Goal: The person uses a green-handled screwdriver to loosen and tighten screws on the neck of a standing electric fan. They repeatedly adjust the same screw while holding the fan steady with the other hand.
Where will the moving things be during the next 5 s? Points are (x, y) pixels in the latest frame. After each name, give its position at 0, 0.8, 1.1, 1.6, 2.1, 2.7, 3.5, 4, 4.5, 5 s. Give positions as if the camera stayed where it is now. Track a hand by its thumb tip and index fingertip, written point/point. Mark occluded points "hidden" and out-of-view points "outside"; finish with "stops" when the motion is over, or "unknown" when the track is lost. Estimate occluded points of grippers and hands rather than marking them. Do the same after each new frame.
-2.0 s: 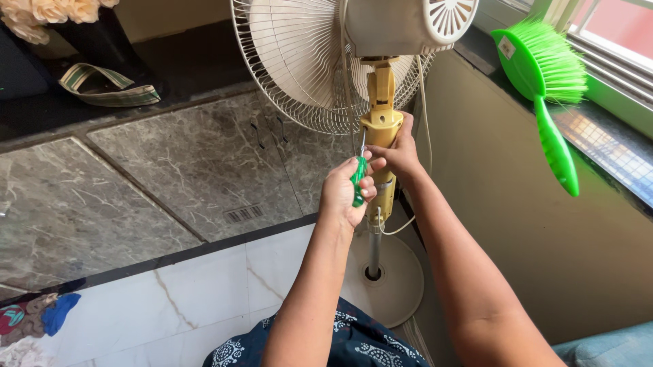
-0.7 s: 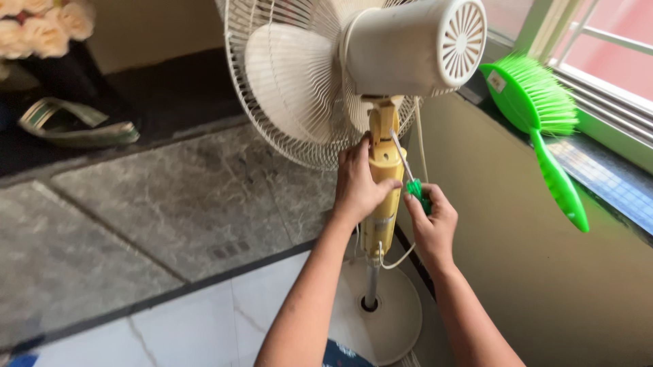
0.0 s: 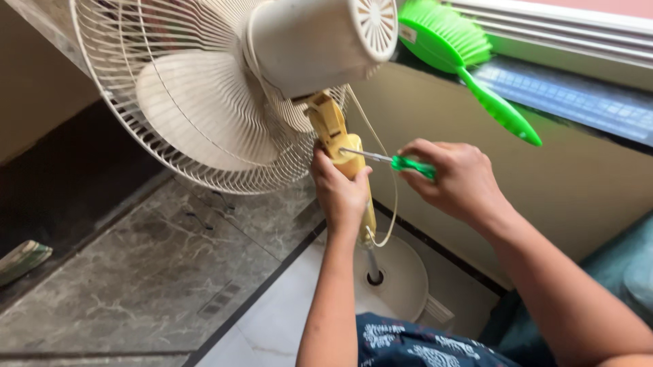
green-handled screwdriver: (396, 162) (388, 165) (374, 160) (380, 168) (376, 166) (379, 178) (391, 162) (381, 171) (388, 168) (366, 161)
left hand: (370, 168)/(318, 142) (370, 160)/(319, 133) (369, 159)/(319, 132) (368, 160)/(316, 134) (369, 160)/(316, 134) (366, 161)/(318, 134) (373, 161)/(321, 135) (373, 158)/(324, 135) (373, 161)/(322, 134) (372, 154)/(322, 136)
right hand: (403, 173)/(403, 157) (389, 174)/(391, 159) (394, 178)/(388, 164) (390, 181)/(391, 169) (402, 177)/(403, 179) (382, 193)/(381, 168) (396, 170)/(401, 157) (402, 179)/(399, 169) (388, 177)/(396, 160) (392, 184)/(384, 157)

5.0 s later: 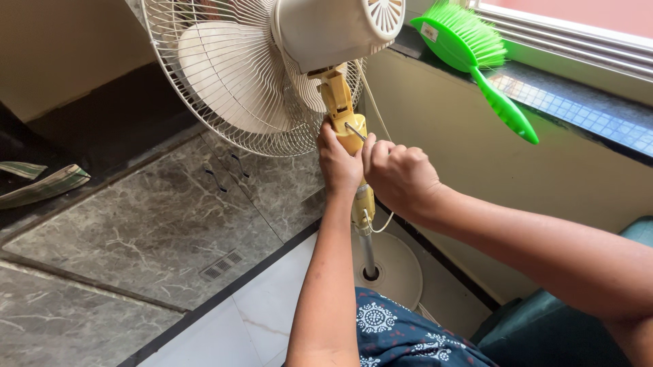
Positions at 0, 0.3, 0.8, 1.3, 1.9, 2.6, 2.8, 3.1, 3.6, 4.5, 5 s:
green-handled screwdriver: (363, 139) (376, 143) (380, 143) (367, 141) (380, 151) (367, 136) (362, 138) (369, 143) (374, 149) (380, 152) (373, 152)
right hand: (384, 162)/(380, 137) (386, 157)/(375, 135) (389, 153)/(387, 143) (389, 161)/(377, 136) (385, 146)/(372, 152) (381, 155)/(379, 142) (387, 162)/(384, 143) (372, 166)/(379, 149) (375, 148)/(371, 154) (385, 157)/(384, 138) (376, 163)/(370, 147)

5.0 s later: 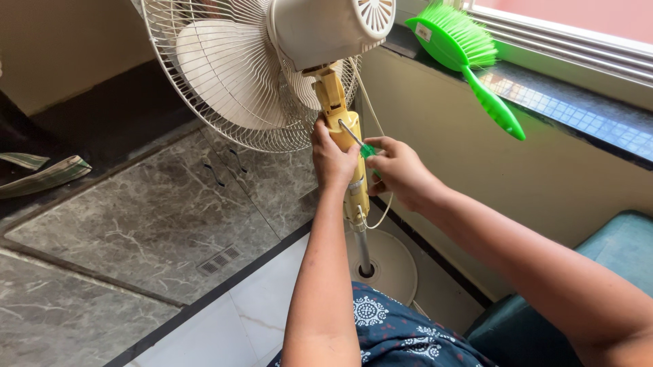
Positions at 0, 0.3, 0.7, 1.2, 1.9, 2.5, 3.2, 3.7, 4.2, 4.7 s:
green-handled screwdriver: (366, 150) (363, 148) (356, 141) (354, 142) (360, 139) (364, 142) (366, 139) (361, 136) (355, 131) (369, 136)
right hand: (368, 160)/(363, 145) (364, 154)/(365, 140) (370, 169)/(370, 151) (371, 166)/(362, 138) (372, 158)/(372, 146) (361, 156)/(379, 146) (383, 151)/(385, 144) (379, 150)/(381, 149) (377, 152)/(379, 149) (370, 149)/(388, 143)

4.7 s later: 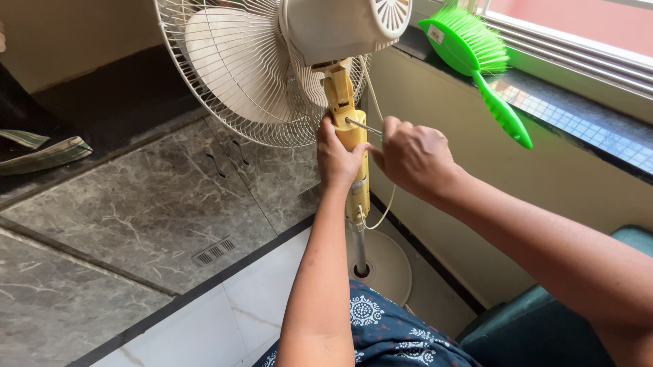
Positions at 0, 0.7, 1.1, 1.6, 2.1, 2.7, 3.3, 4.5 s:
green-handled screwdriver: (380, 134) (382, 140) (382, 142) (381, 143) (361, 126) (363, 127) (369, 127) (375, 140)
right hand: (380, 146)/(398, 141) (382, 147)/(391, 147) (382, 148)/(389, 144) (381, 147)/(385, 150) (379, 149)/(383, 143) (382, 148)/(387, 134) (387, 141)/(390, 132) (394, 155)/(396, 151)

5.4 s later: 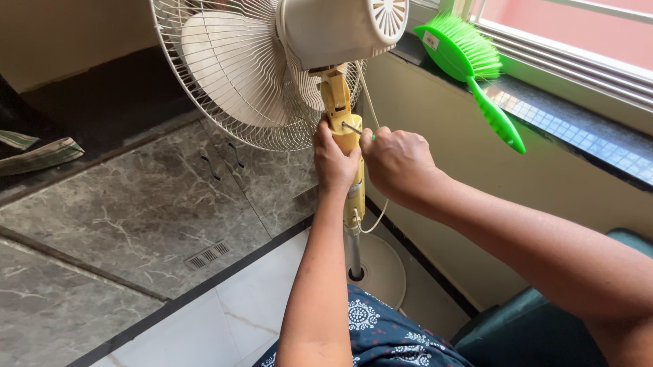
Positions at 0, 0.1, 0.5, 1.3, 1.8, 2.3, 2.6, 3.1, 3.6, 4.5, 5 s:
green-handled screwdriver: (362, 134) (360, 132) (361, 133) (369, 137) (379, 142) (371, 145) (370, 142) (366, 139) (372, 144) (370, 131) (378, 137)
right hand: (375, 154)/(377, 144) (376, 157)/(379, 149) (378, 148)/(373, 130) (383, 150)/(376, 133) (384, 150)/(395, 151) (383, 159)/(382, 151) (384, 160)/(384, 141) (370, 146)/(377, 142) (384, 155)/(383, 139) (383, 149)/(378, 137) (383, 144)/(394, 144)

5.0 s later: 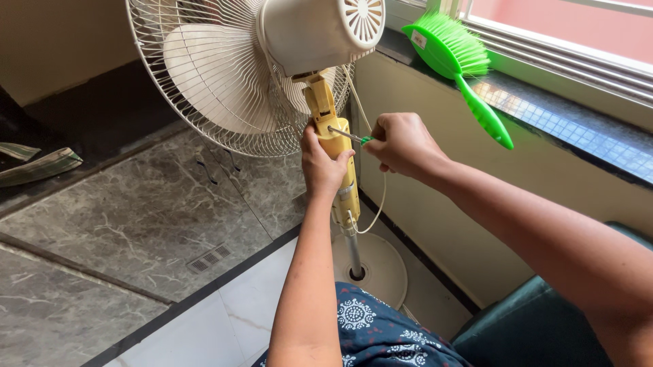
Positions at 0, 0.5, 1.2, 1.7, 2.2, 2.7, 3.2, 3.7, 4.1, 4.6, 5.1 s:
green-handled screwdriver: (364, 141) (357, 143) (354, 149) (347, 141) (362, 145) (350, 147) (363, 138) (359, 143) (347, 148) (352, 146) (353, 149)
right hand: (370, 148)/(381, 147) (375, 160)/(374, 150) (374, 164)/(375, 146) (365, 155)/(362, 137) (362, 146)/(369, 142) (364, 159)/(366, 154) (368, 148)/(375, 157) (381, 164)/(380, 150) (365, 165)/(363, 141) (362, 160)/(370, 149) (371, 161)/(364, 140)

